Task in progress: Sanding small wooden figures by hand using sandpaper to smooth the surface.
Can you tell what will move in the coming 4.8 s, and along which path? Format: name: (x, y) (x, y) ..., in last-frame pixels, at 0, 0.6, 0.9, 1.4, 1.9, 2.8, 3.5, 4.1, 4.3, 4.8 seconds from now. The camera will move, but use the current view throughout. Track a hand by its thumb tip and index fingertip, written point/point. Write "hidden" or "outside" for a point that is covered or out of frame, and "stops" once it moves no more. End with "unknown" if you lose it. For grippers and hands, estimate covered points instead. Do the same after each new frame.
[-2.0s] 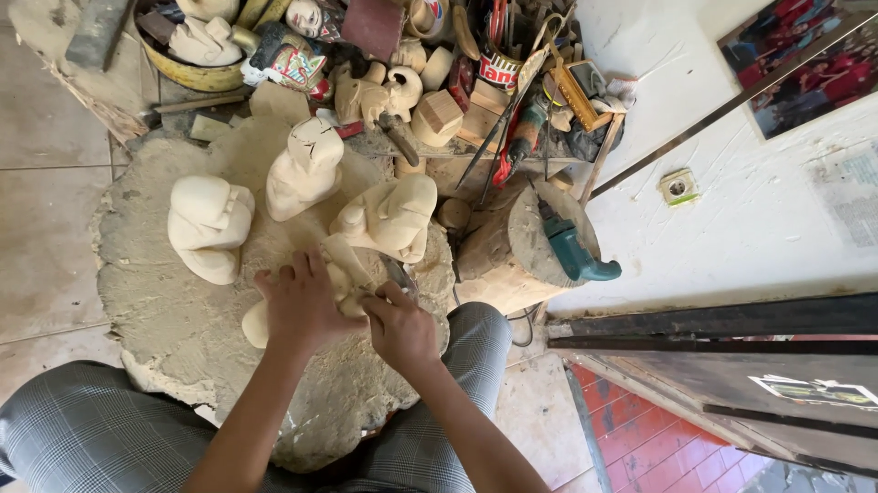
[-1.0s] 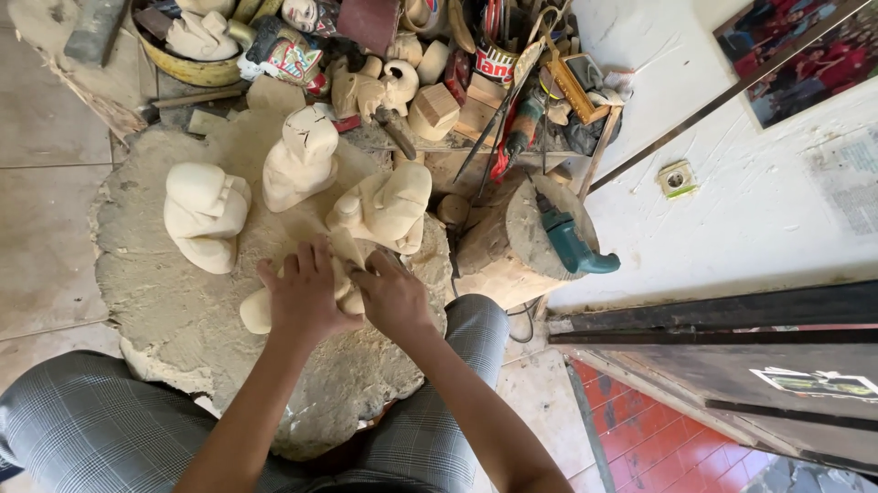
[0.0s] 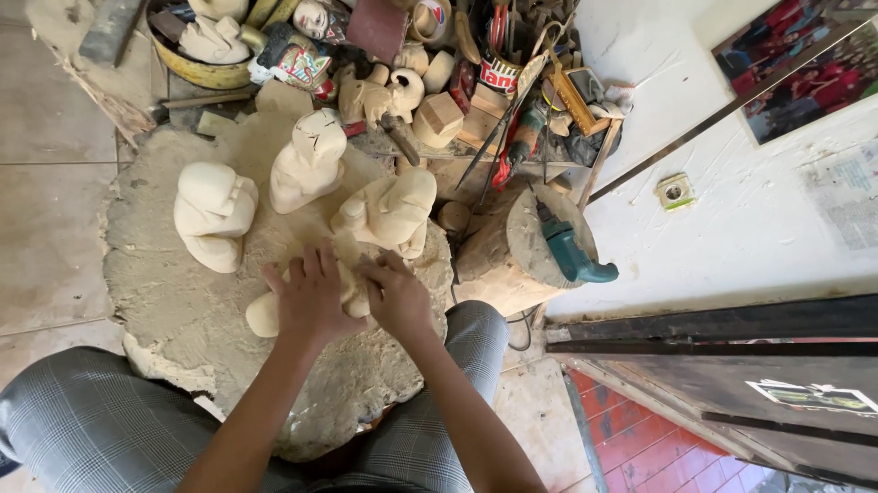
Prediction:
folded grey sandpaper: (365, 259) (364, 265) (368, 302) (368, 301) (364, 296) (365, 267) (360, 273) (359, 275) (368, 304) (364, 294)
left hand: (367, 326)/(324, 242) (364, 325)/(325, 245) (360, 320)/(327, 246) (364, 329)/(328, 245) (355, 313)/(326, 241) (358, 329)/(326, 247) (351, 316)/(328, 245) (351, 313)/(328, 242) (355, 329)/(330, 245) (355, 322)/(327, 240)
right hand: (364, 280)/(356, 272) (364, 283)/(355, 273) (374, 318)/(361, 310) (369, 316)/(356, 305) (366, 313)/(356, 301) (362, 283)/(357, 272) (358, 292)/(350, 277) (356, 290)/(348, 278) (370, 319)/(358, 310) (366, 314)/(355, 300)

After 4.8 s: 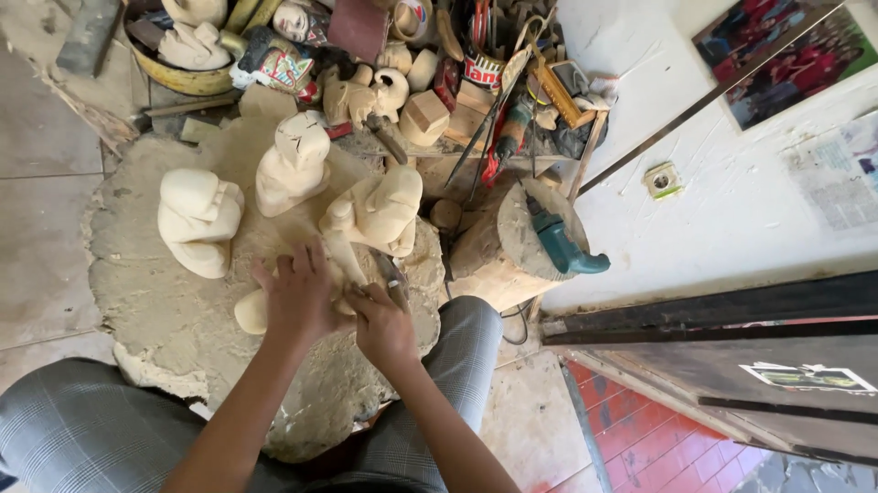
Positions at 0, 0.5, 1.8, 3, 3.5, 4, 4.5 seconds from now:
folded grey sandpaper: (353, 290) (351, 287) (354, 288) (348, 268) (350, 271) (355, 270) (352, 253)
right hand: (356, 309)/(344, 296) (350, 304)/(338, 289) (356, 305)/(346, 300) (349, 285)/(340, 277) (349, 288)/(341, 277) (351, 287)/(343, 276) (351, 270)/(340, 257)

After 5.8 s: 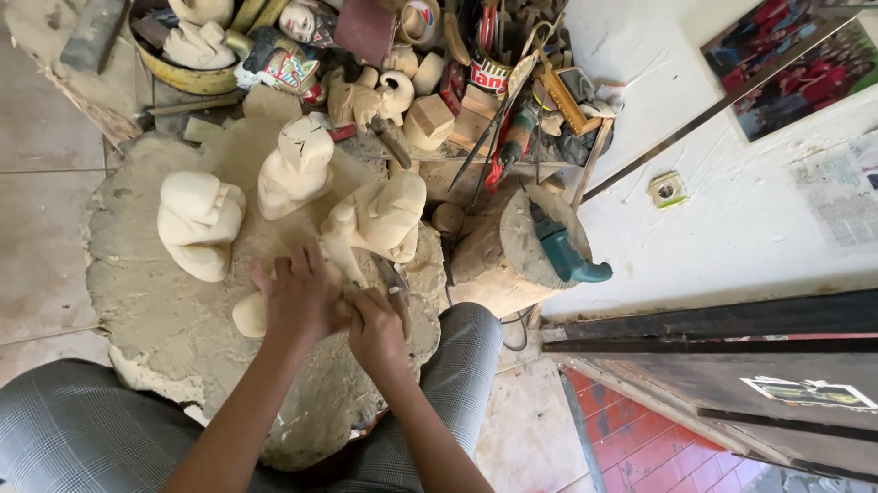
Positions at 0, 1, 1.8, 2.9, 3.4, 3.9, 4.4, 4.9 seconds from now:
pale carved wooden figure: (302, 293) (308, 293) (309, 289) (299, 276) (291, 269) (286, 270) (288, 276) (295, 276)
folded grey sandpaper: (351, 292) (353, 291) (355, 273) (404, 281) (409, 284) (407, 283) (395, 288) (390, 289)
left hand: (339, 312)/(309, 239) (340, 331)/(296, 243) (354, 332)/(300, 241) (291, 274)/(338, 238) (283, 286)/(342, 234) (276, 263)/(340, 241) (290, 310)/(316, 234) (302, 322)/(307, 227)
right hand: (351, 304)/(342, 296) (349, 303)/(342, 300) (358, 289)/(345, 280) (406, 298)/(403, 282) (411, 299)/(405, 284) (407, 298)/(401, 282) (397, 303)/(391, 290) (393, 306)/(388, 293)

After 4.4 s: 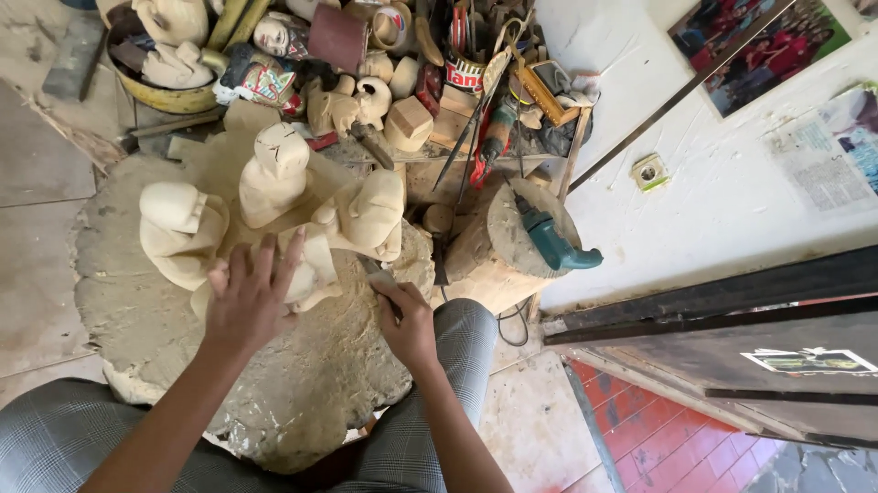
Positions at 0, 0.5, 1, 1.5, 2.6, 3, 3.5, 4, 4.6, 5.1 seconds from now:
pale carved wooden figure: (274, 275) (283, 276) (297, 277) (293, 288) (284, 290) (284, 290) (285, 289) (290, 288) stops
folded grey sandpaper: (380, 281) (376, 283) (364, 280) (362, 280) (340, 279) (329, 263) (327, 262) (329, 262) (338, 274) (343, 276)
left hand: (279, 310)/(298, 232) (292, 322)/(291, 227) (336, 331)/(308, 233) (331, 275)/(302, 237) (304, 256)/(301, 247) (306, 255)/(301, 261) (305, 253)/(301, 262) (304, 258)/(302, 260) stops
right hand: (383, 296)/(376, 284) (380, 299)/(374, 287) (366, 301)/(359, 281) (358, 305)/(354, 276) (335, 300)/(338, 281) (327, 281)/(321, 266) (329, 281)/(322, 264) (335, 279)/(321, 265) (343, 293)/(333, 278) (349, 290)/(342, 281)

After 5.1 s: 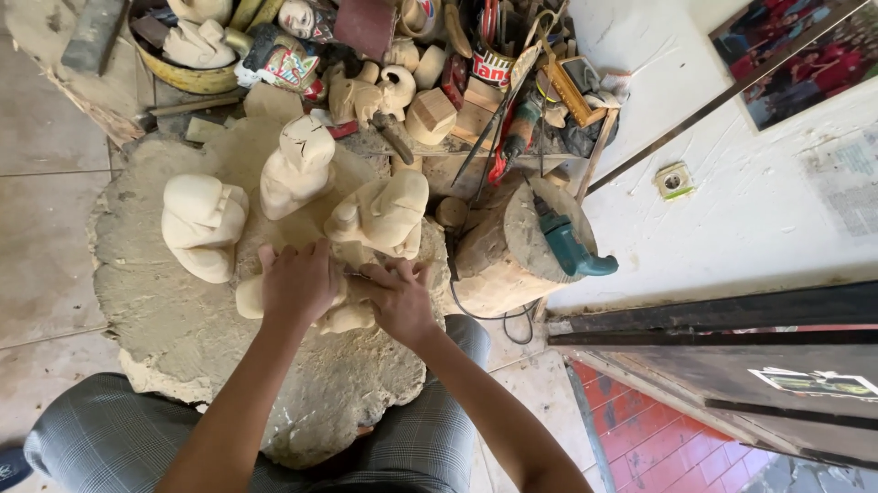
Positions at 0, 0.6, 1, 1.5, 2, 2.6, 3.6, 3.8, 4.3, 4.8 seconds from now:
folded grey sandpaper: (359, 279) (354, 273) (356, 277) (356, 277) (369, 285) (352, 272) (354, 276) (346, 261) (352, 272) (352, 274)
right hand: (365, 294)/(359, 285) (365, 286)/(358, 285) (372, 287)/(358, 287) (374, 290)/(359, 291) (369, 298)/(363, 277) (352, 285)/(348, 275) (357, 288)/(350, 287) (347, 274)/(342, 271) (352, 280)/(350, 279) (354, 286)/(355, 270)

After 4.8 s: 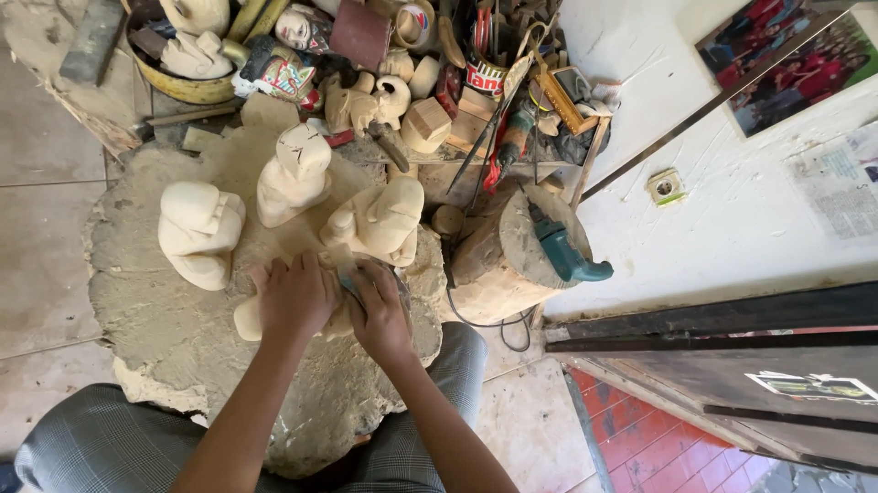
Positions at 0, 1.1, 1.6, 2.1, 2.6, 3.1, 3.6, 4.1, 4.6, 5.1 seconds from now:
folded grey sandpaper: (347, 279) (336, 255) (336, 260) (349, 264) (366, 313) (361, 340) (357, 299) (344, 291) stops
left hand: (318, 271)/(311, 275) (327, 273)/(315, 274) (328, 273)/(316, 275) (332, 271)/(319, 272) (338, 274)/(324, 275) (334, 272)/(329, 272) (330, 270)/(326, 270) (327, 278)/(325, 283) stops
right hand: (350, 290)/(350, 275) (331, 274)/(329, 262) (338, 280)/(334, 270) (341, 287)/(337, 275) (364, 333)/(347, 318) (348, 354)/(351, 331) (361, 282)/(375, 265) (352, 271)/(351, 269) (352, 272)/(357, 275) (351, 274)/(359, 276)

